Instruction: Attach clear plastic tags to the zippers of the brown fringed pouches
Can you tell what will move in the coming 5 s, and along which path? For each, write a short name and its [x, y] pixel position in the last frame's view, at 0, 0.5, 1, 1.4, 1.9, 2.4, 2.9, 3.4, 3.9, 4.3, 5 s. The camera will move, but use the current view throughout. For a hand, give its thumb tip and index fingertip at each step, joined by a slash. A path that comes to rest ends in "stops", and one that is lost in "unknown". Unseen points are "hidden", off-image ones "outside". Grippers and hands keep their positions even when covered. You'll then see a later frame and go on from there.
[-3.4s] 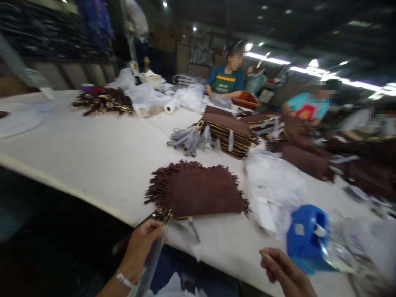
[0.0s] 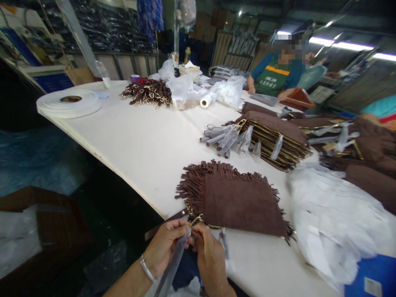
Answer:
long clear plastic sleeve: [174, 262] [178, 262] [182, 262] [185, 261] [188, 260] [189, 262] stops
left hand: [190, 228]/[191, 229] [192, 230]/[192, 229] [195, 229]/[195, 232] [194, 234]/[197, 236] [192, 238]/[198, 231] [194, 231]/[195, 232] [195, 230]/[196, 233] [198, 229]/[195, 234] [199, 231]/[196, 234] [197, 233]/[197, 232] [197, 238]/[195, 232]
right hand: [199, 235]/[193, 233] [196, 241]/[191, 236] [204, 242]/[199, 237] [199, 233]/[193, 242] [200, 233]/[191, 236] [201, 233]/[194, 236] [202, 236]/[196, 237] [202, 236]/[195, 236] [202, 237]/[196, 236] [201, 237]/[196, 234] [201, 237]/[196, 232]

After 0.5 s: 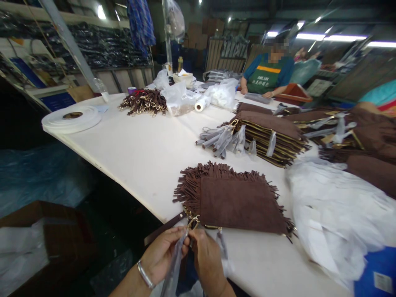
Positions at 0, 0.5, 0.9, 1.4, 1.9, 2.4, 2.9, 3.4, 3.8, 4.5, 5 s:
long clear plastic sleeve: [174, 264] [178, 264] [181, 263] [185, 262] [185, 264] [184, 267] stops
left hand: [187, 231]/[188, 231] [189, 230]/[191, 233] [189, 236]/[193, 237] [188, 239]/[194, 233] [190, 233]/[191, 233] [191, 232]/[192, 235] [193, 230]/[192, 235] [194, 232]/[192, 235] [193, 235]/[194, 234] [194, 239]/[193, 233] [195, 238]/[193, 239]
right hand: [192, 242]/[187, 237] [199, 243]/[195, 238] [195, 234]/[189, 244] [196, 234]/[188, 238] [197, 234]/[190, 238] [198, 237]/[192, 239] [198, 237]/[192, 238] [198, 238]/[192, 238] [197, 239]/[193, 236] [197, 238]/[193, 234] [196, 238]/[193, 232]

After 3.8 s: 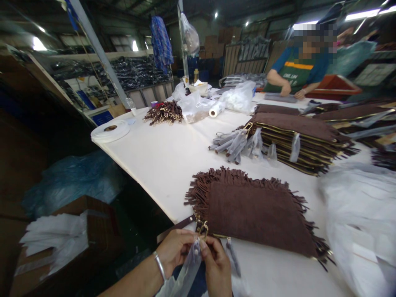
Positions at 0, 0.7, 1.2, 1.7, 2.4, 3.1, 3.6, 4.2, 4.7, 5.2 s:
brown fringed pouch: [254, 214] [254, 214] [254, 214] [254, 214] [248, 204] [250, 204] [247, 206] [263, 163] [278, 124] [293, 120]
brown fringed pouch: hidden hidden hidden hidden hidden hidden hidden hidden [266, 166] [245, 184]
long clear plastic sleeve: [189, 269] [190, 269] [189, 272] [180, 272] [181, 258] [197, 256] hidden hidden [215, 141] hidden
left hand: [199, 238]/[201, 238] [200, 243]/[200, 238] [201, 242]/[200, 244] [199, 242]/[199, 246] [203, 230]/[201, 238] [209, 218]/[211, 226] unknown
right hand: [202, 243]/[199, 240] [202, 242]/[200, 238] [202, 242]/[200, 236] [200, 249]/[199, 240] [262, 246]/[243, 218] [249, 245]/[249, 231] [334, 241]/[321, 217] outside [336, 125]/[331, 126] [273, 177]/[270, 175]

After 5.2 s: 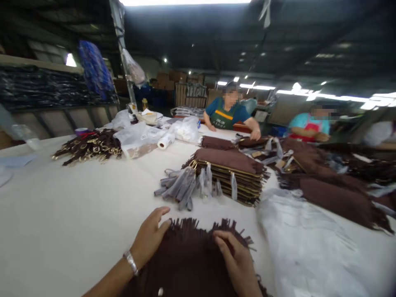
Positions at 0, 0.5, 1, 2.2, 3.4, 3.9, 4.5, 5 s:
brown fringed pouch: [192, 260] [190, 287] outside outside [183, 295] outside outside outside
left hand: [168, 218]/[171, 208] outside outside outside unknown
right hand: [219, 240]/[218, 234] outside outside outside outside outside outside outside

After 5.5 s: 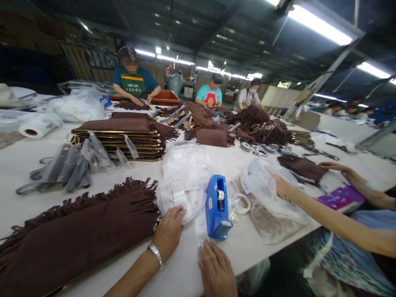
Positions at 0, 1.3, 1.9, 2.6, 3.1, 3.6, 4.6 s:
small clear plastic sleeve: [201, 232] hidden [175, 277] outside outside outside outside
left hand: [178, 223]/[187, 210] [184, 234]/[199, 222] [163, 296]/outside outside unknown

